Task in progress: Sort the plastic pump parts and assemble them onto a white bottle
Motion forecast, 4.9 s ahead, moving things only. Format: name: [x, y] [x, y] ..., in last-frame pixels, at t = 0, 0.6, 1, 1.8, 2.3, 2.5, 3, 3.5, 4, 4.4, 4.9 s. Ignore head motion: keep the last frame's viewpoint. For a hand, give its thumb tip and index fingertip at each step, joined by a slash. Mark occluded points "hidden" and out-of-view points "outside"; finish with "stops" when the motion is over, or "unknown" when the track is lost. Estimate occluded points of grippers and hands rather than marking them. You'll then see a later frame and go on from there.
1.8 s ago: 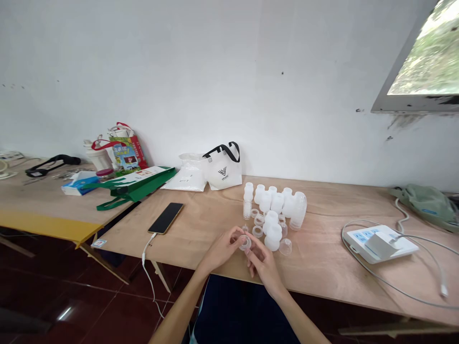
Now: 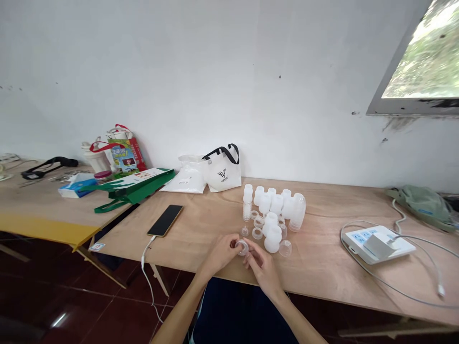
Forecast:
clear plastic collar with nipple top: [242, 247] [246, 243] [244, 243] [246, 251] [247, 242] [245, 242] [242, 244] [246, 242] [232, 222] [239, 225] [244, 231]
left hand: [241, 247]/[234, 250] [246, 241]/[240, 249] [246, 237]/[239, 248] [249, 244]/[241, 255] [248, 239]/[242, 248] [247, 244]/[241, 250] [245, 243]/[236, 252] [247, 238]/[249, 241] [233, 227]/[233, 216] [241, 231]/[238, 221] [250, 237]/[247, 227]
right hand: [246, 251]/[242, 239] [249, 245]/[246, 234] [246, 247]/[244, 241] [248, 246]/[243, 243] [249, 246]/[250, 232] [248, 246]/[247, 241] [245, 249]/[242, 241] [250, 248]/[251, 240] [274, 232]/[279, 222] [273, 241]/[279, 235] [266, 245]/[264, 231]

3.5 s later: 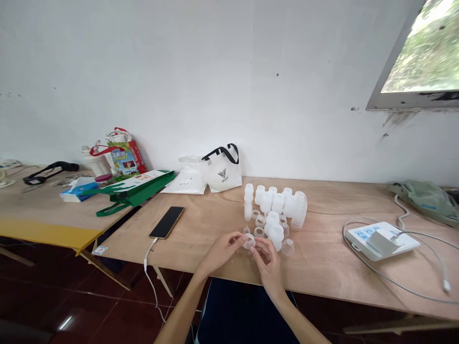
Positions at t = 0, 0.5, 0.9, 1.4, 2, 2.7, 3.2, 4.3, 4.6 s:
clear plastic collar with nipple top: [248, 242] [234, 222] [240, 225] [245, 231] [240, 243] [239, 244] [245, 245] [245, 232] [245, 232]
white plastic bottle: [275, 238] [275, 238] [275, 240] [267, 242] [261, 252] [257, 249] [266, 252] [264, 246] [263, 248]
left hand: [249, 238]/[251, 241] [235, 227]/[234, 216] [243, 231]/[240, 221] [252, 237]/[248, 227] [248, 241]/[239, 244] [246, 230]/[240, 251] [252, 257]/[249, 241] [246, 240]/[242, 218] [247, 242]/[243, 220]
right hand: [252, 248]/[253, 240] [276, 231]/[281, 221] [275, 241]/[281, 234] [269, 244]/[266, 231] [259, 257]/[255, 242] [261, 253]/[251, 247] [259, 257]/[258, 245] [255, 248]/[255, 237] [256, 249]/[255, 238]

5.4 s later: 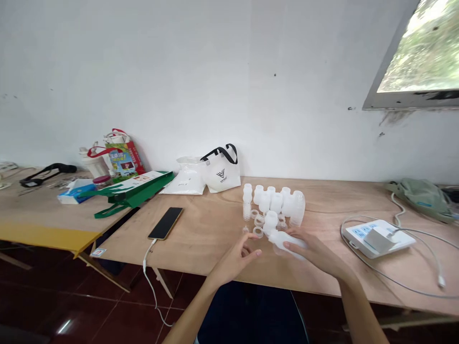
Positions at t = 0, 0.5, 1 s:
clear plastic collar with nipple top: [273, 236] [267, 236] [251, 233]
white plastic bottle: [289, 244] [285, 242] [270, 242]
clear plastic dome cap: [280, 245] [254, 244] [241, 232]
left hand: [261, 252]/[258, 240] [256, 243]/[253, 236] [246, 231]/[241, 227]
right hand: [285, 241]/[282, 238] [281, 243]/[277, 234] [269, 246]/[265, 234]

